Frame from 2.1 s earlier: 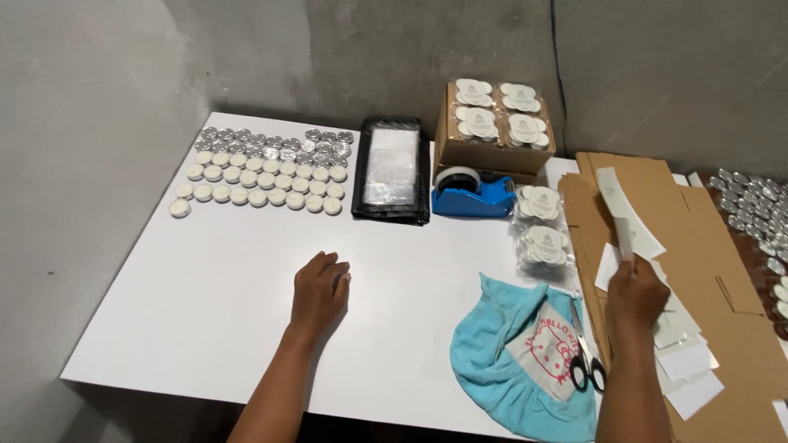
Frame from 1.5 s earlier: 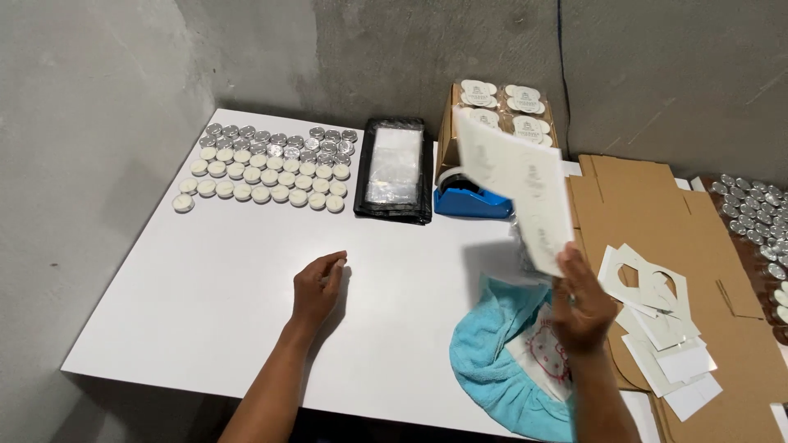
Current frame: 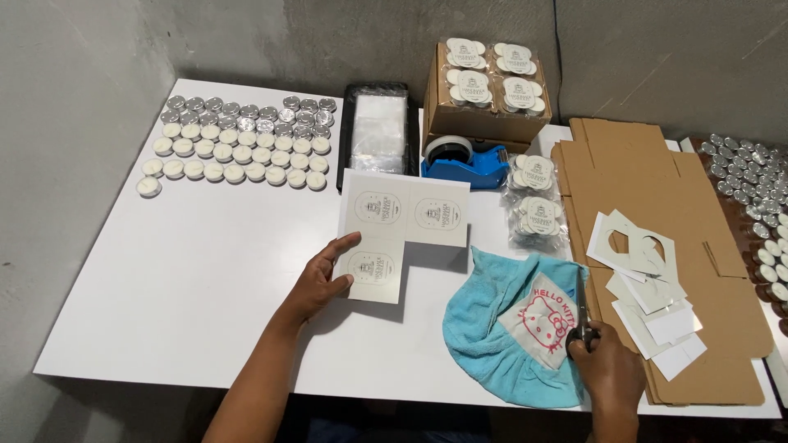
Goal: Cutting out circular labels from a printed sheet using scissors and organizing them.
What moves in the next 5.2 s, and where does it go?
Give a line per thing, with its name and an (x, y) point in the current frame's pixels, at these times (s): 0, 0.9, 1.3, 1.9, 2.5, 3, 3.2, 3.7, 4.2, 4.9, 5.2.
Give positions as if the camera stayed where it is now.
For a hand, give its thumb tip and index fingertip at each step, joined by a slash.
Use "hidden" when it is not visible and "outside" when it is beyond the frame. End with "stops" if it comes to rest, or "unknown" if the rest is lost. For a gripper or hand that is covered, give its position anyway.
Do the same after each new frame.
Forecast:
printed label sheet: (388, 230) (391, 222) (404, 236) (406, 237) (410, 240) (412, 244) (412, 245) (418, 251) (415, 250) (422, 259) (423, 259)
black-handled scissors: (582, 317) (433, 276) (431, 262) (433, 261) (443, 258) (447, 256) (447, 254) (458, 253) (456, 252) (477, 248) (476, 248)
left hand: (348, 280)/(360, 237) (364, 283)/(363, 236) (380, 294)/(381, 247) (382, 294)/(383, 248) (384, 296)/(387, 251) (385, 299)/(389, 254) (385, 299)/(389, 253) (389, 305)/(395, 259) (388, 303)/(393, 259) (392, 311)/(402, 268) (393, 312)/(403, 268)
right hand: (576, 343)/(595, 326) (436, 297)/(425, 283) (428, 279)/(419, 268) (427, 281)/(419, 265) (429, 273)/(423, 257) (432, 276)/(427, 258) (433, 274)/(430, 257) (442, 274)/(433, 261) (435, 272)/(441, 264) (450, 270)/(444, 250) (450, 269)/(446, 252)

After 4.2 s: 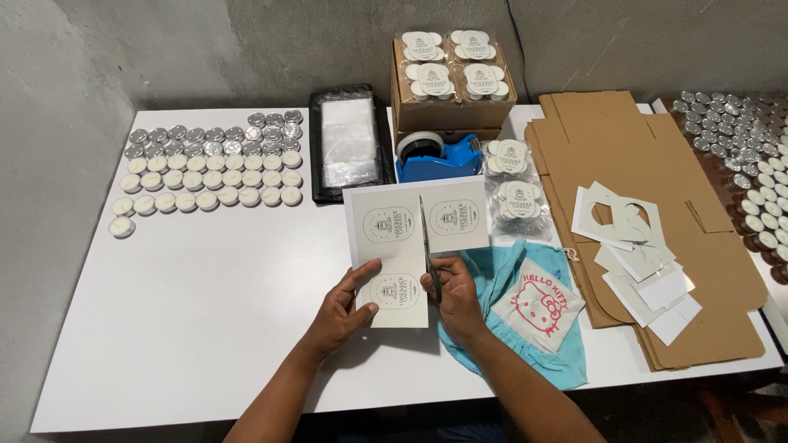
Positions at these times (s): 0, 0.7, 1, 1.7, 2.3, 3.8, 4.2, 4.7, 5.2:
printed label sheet: (398, 252) (407, 260) (406, 260) (405, 261) (400, 264) (400, 273) (558, 155) (618, 187) (611, 194)
black-handled scissors: (428, 253) (453, 246) (450, 248) (457, 246) (454, 248) (509, 266) stops
left hand: (378, 309)/(377, 264) (383, 317)/(387, 271) (383, 317)/(388, 271) (382, 316)/(388, 271) (381, 314)/(387, 269) (342, 286)/(333, 249) (340, 276)/(336, 256) (370, 253)/(371, 253) (415, 246)/(384, 219)
right hand: (419, 271)/(425, 262) (433, 268)/(427, 247) (434, 267)/(429, 249) (428, 263)/(428, 245) (429, 265)/(432, 252) (455, 247)/(455, 241) (611, 177)/(611, 181) (663, 209)/(659, 214) (567, 242)/(564, 231)

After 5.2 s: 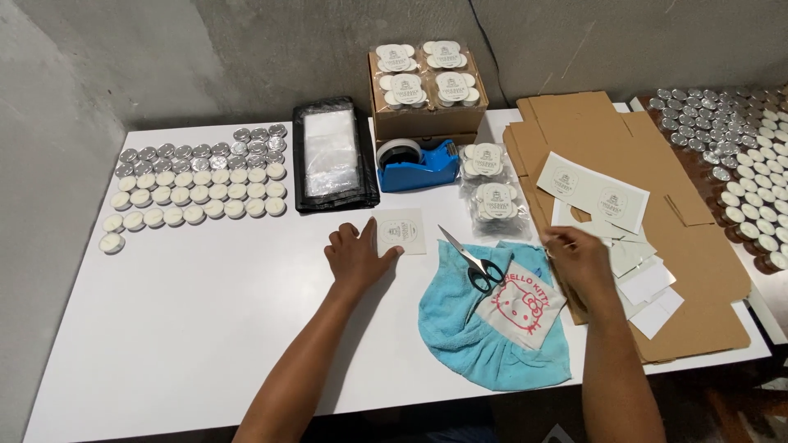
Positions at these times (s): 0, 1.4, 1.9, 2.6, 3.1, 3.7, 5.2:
black-handled scissors: (473, 261) (410, 234) (400, 208) (410, 202) (407, 207) (403, 252) (389, 257)
single square label piece: (400, 231) (354, 254) (354, 248) (361, 244) (356, 241) (316, 222) (332, 216)
left hand: (399, 250)/(370, 225) (362, 289)/(336, 242) (378, 283)/(343, 234) (381, 280)/(344, 236) (363, 272)/(335, 222) (329, 245)/(303, 225) (353, 249)/(330, 225)
right hand: (547, 240)/(545, 229) (421, 258)/(418, 238) (402, 230)/(405, 215) (406, 220)/(407, 206) (404, 225)/(404, 210) (403, 271)/(404, 255) (389, 278)/(385, 264)

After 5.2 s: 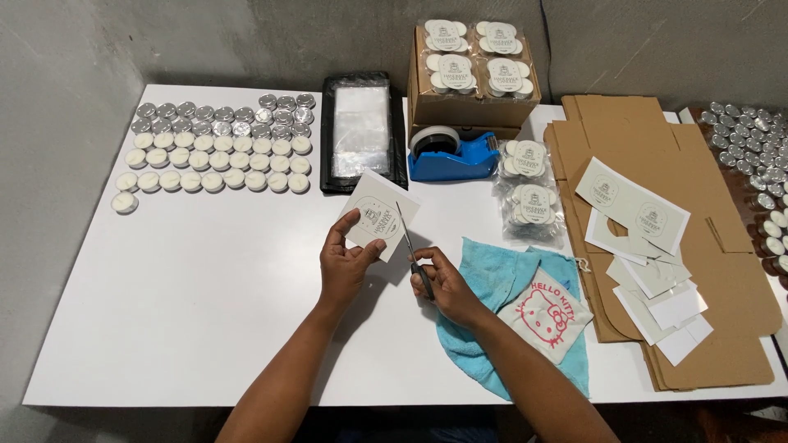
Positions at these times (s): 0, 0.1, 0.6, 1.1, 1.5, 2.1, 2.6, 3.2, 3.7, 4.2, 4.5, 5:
single square label piece: (379, 215) (380, 216) (378, 216) (388, 219) (386, 219) (383, 220) (389, 227) (387, 228) (390, 234) (390, 235) stops
left hand: (380, 242)/(357, 213) (380, 242)/(356, 213) (381, 243)/(357, 212) (389, 248)/(367, 216) (386, 248)/(364, 214) (380, 249)/(362, 214) (381, 258)/(367, 218) (380, 258)/(367, 218) (381, 264)/(372, 223) (382, 266)/(373, 225) (381, 265)/(373, 224) (385, 270)/(379, 227)

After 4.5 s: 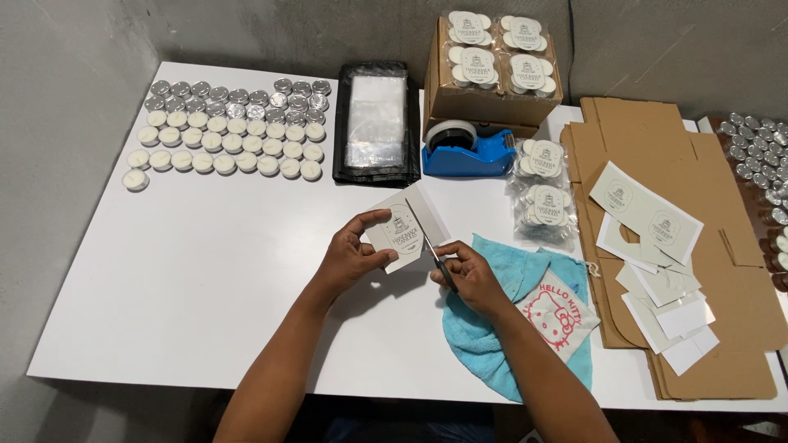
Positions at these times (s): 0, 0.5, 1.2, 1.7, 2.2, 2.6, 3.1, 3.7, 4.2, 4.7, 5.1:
black-handled scissors: (432, 250) (432, 251) (434, 250) (435, 249) (436, 251) (437, 254) (438, 256) (438, 253) (439, 256) (448, 247) (445, 248)
single square label piece: (403, 228) (404, 233) (407, 238) (408, 241) (407, 244) (404, 246) (405, 251) (408, 249) (405, 250) (415, 235) (413, 235)
left hand: (393, 257)/(386, 215) (396, 263)/(392, 218) (397, 268)/(396, 226) (390, 272)/(392, 232) (388, 273)/(393, 231) (389, 273)/(398, 228) (390, 278)/(401, 232) (391, 277)/(400, 231) (388, 276)/(399, 229) (403, 258)/(399, 222) (400, 256)/(398, 220)
right hand: (431, 274)/(433, 256) (432, 275)/(426, 245) (434, 272)/(425, 243) (437, 274)/(429, 242) (436, 273)/(427, 241) (441, 277)/(432, 249) (443, 277)/(428, 244) (444, 274)/(430, 248) (443, 278)/(430, 251) (449, 269)/(441, 240) (448, 271)/(439, 242)

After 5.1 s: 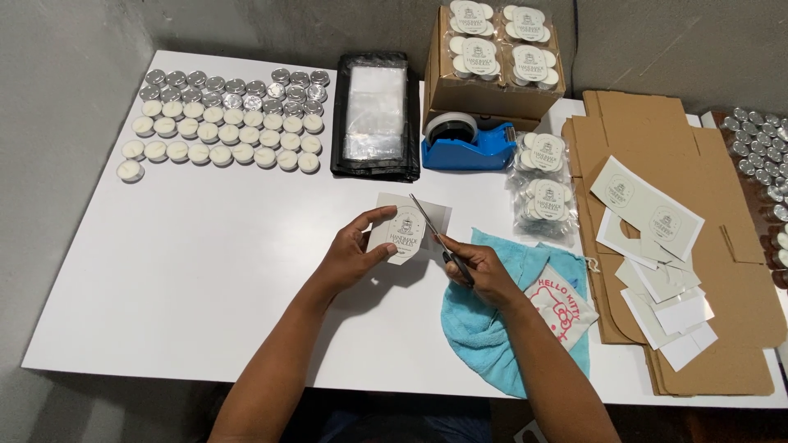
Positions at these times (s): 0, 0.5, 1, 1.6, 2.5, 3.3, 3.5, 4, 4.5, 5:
single square label piece: (409, 228) (407, 232) (405, 236) (402, 217) (406, 214) (404, 220) (402, 221) (398, 225) (399, 211) (400, 210)
left hand: (396, 248)/(394, 212) (390, 254)/(395, 215) (386, 259)/(395, 221) (379, 222)/(369, 209) (404, 241)/(391, 209) (397, 244)/(389, 211) (395, 244)/(388, 211) (398, 248)/(392, 212) (389, 230)/(380, 214) (397, 236)/(381, 212)

